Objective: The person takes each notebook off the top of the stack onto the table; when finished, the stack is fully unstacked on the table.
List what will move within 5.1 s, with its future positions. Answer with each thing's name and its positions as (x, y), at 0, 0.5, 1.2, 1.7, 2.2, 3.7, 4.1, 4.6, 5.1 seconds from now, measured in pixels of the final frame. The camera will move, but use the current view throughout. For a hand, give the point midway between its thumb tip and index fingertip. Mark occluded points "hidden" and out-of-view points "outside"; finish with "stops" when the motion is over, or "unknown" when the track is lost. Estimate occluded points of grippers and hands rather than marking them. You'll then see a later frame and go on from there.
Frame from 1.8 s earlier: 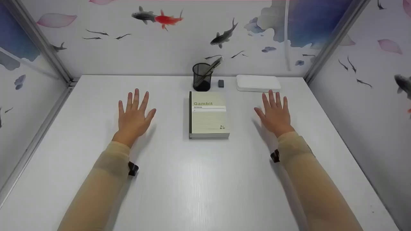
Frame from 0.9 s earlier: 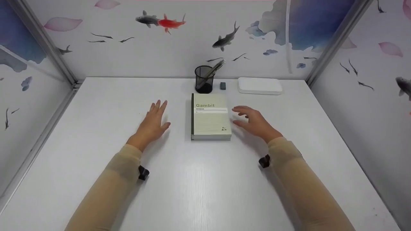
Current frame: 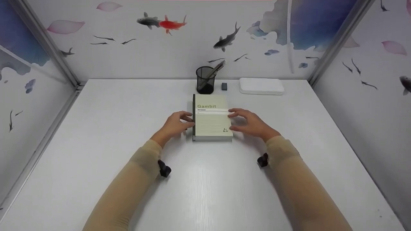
beige Gambit notebook: (213, 114) (212, 114) (207, 114) (197, 114) (171, 110) (167, 119) stops
left hand: (196, 120) (197, 121) (192, 118) (181, 119) (157, 117) (156, 129) (159, 127) (185, 122) (198, 123)

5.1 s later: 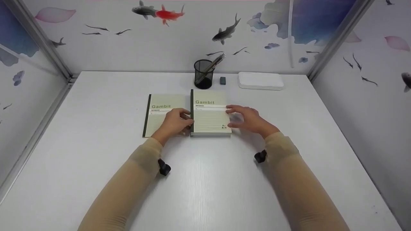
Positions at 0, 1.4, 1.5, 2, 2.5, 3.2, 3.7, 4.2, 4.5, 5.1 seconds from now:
beige Gambit notebook: (211, 110) (206, 110) (204, 109) (197, 108) (169, 107) (127, 107) (123, 112) (123, 115) stops
left hand: (196, 118) (190, 115) (189, 115) (182, 114) (154, 113) (112, 114) (107, 117) (110, 122) (111, 124) (140, 113)

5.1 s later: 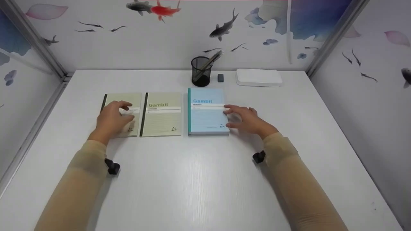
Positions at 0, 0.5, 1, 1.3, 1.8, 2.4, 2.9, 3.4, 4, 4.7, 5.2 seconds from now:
blue Gambit notebook: (207, 110) (207, 110) (207, 110) (207, 110) (207, 110) (209, 110) (212, 112) (223, 110) (246, 106) (248, 113) (247, 113)
left hand: (136, 112) (182, 116) (195, 121) stops
right hand: (227, 120) (227, 120) (228, 120) (227, 116) (227, 110) (228, 111) (231, 112) (244, 109) (266, 106) (266, 112) (262, 117)

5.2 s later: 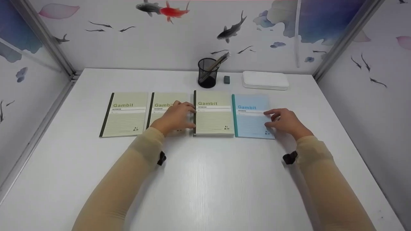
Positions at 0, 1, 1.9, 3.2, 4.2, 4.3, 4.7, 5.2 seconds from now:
beige Gambit notebook: (213, 112) (213, 112) (213, 112) (222, 113) (261, 110) (267, 110) (287, 110) (297, 116)
right hand: (268, 120) (238, 115) (232, 115) (243, 114) (281, 113) (287, 114) (307, 113) (316, 118)

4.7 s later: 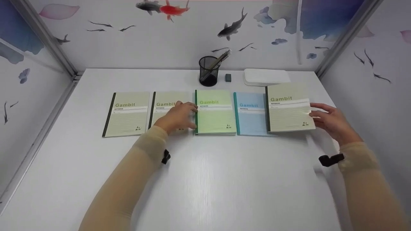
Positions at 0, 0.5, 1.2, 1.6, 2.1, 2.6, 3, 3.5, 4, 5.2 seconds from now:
beige Gambit notebook: (289, 107) (300, 114) (297, 114) stops
green Gambit notebook: (215, 110) (215, 110) (215, 110) (215, 110) (215, 110) (215, 110) (215, 110) (215, 110) (215, 111) (225, 114)
right hand: (310, 110) (319, 115) (312, 119) (309, 123) (291, 118) (251, 115) (236, 112) (234, 112) (233, 113) (246, 114)

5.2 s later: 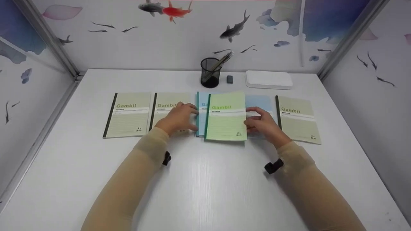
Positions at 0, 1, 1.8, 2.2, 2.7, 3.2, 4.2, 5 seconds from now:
green Gambit notebook: (227, 116) (227, 143) (224, 167) stops
right hand: (248, 116) (249, 144) (247, 165) (245, 166) (240, 171) (239, 167) (234, 112) (233, 113)

